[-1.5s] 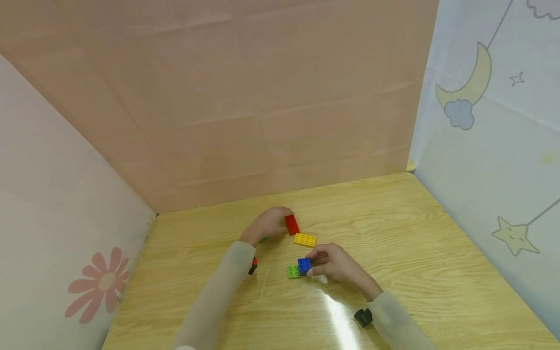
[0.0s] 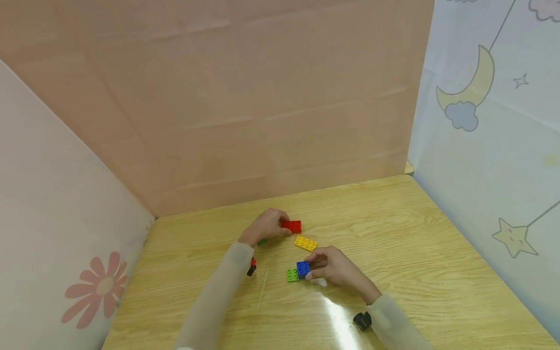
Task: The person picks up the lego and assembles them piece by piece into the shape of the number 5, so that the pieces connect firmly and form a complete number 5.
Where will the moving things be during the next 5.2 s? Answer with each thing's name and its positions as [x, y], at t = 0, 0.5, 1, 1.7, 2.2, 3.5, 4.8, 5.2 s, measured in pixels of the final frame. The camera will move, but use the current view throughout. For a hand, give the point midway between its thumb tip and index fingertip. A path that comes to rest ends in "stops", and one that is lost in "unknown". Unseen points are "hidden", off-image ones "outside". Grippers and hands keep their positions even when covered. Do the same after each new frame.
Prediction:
red rectangular lego plate: [291, 227] [290, 225] [288, 225] [289, 238] [291, 251] [296, 264] stops
left hand: [295, 230] [293, 229] [291, 227] [292, 242] [294, 255] [300, 269] stops

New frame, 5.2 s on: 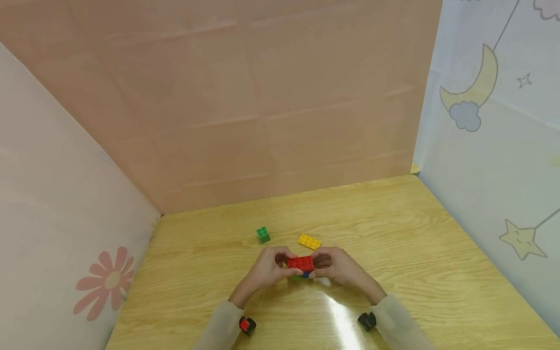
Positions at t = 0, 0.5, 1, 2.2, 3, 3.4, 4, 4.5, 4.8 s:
left hand: [304, 270] [304, 270] [303, 268] [305, 272] [314, 266] [316, 268] [317, 270] [317, 268] [315, 264]

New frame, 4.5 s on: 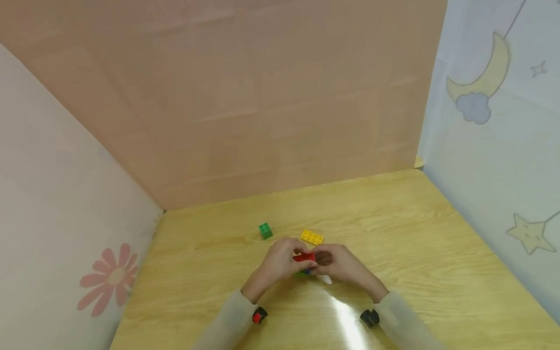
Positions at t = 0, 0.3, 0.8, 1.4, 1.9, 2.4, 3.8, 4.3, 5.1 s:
green square lego brick: [265, 230] [265, 230] [265, 230] [265, 230] [265, 229] [265, 230] [268, 228] [277, 231] [295, 252]
left hand: [319, 264] [317, 260] [293, 242] [274, 225] [269, 228] [268, 230] [271, 231] [281, 233] [299, 253]

